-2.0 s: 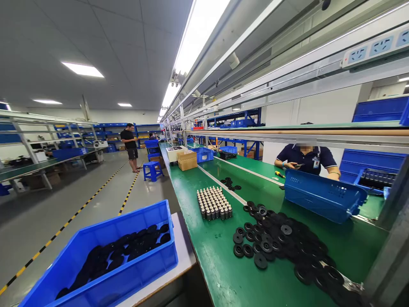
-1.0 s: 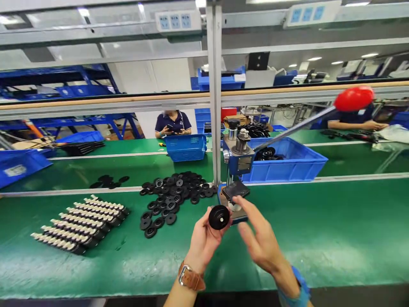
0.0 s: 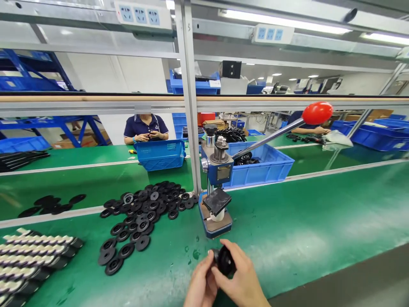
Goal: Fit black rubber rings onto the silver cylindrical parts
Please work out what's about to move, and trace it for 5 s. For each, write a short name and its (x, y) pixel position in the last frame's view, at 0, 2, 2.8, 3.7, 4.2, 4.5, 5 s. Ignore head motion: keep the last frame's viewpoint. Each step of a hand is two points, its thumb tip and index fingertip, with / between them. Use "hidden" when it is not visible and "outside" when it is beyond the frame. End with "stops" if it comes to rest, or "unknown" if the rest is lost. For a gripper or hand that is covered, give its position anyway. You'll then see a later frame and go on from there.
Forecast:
silver cylindrical part with white tip: hidden (108, 286) (194, 281) (209, 297) (209, 304) (205, 301) (195, 301)
left hand: (214, 249)/(219, 252) (87, 297)/(86, 305) (204, 284)/(202, 272) (213, 304)/(209, 302) outside outside/(204, 306) (200, 306)/outside

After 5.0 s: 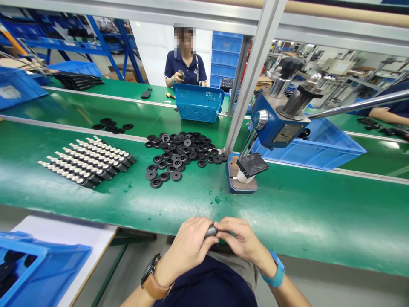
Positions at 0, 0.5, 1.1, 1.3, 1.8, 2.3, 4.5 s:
silver cylindrical part with white tip: (212, 230) (211, 228) (176, 217) (169, 220) (159, 217) (154, 219) outside
black rubber ring: hidden hidden (160, 176) (160, 176) (169, 189) hidden hidden
left hand: (214, 235)/(213, 235) (212, 226)/(214, 237) (176, 219)/(184, 219) (169, 220)/(178, 214) (158, 215)/(167, 210) (151, 218)/(164, 220) outside
right hand: (219, 234)/(214, 233) (214, 230)/(209, 225) (183, 188)/(181, 182) (164, 180)/(164, 173) (167, 183)/(169, 181) (166, 190)/(162, 184) outside

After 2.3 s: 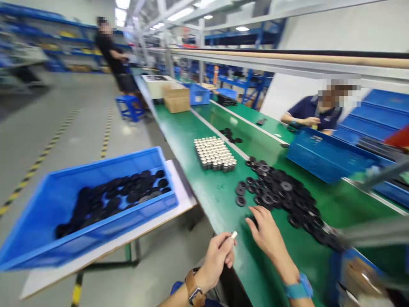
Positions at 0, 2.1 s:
silver cylindrical part with white tip: (230, 239) (91, 236)
left hand: (232, 237)/(234, 247) (99, 226)/(96, 225)
right hand: (246, 218)/(244, 208) (131, 227)/(135, 225)

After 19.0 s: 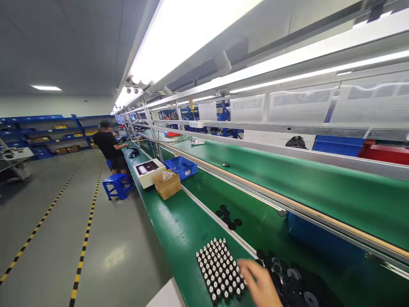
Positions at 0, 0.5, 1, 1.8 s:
small white-and-black ring: hidden (227, 173) (216, 197) outside
right hand: (241, 253)/(237, 250) (223, 173)/(226, 173) (215, 194)/(215, 199) outside

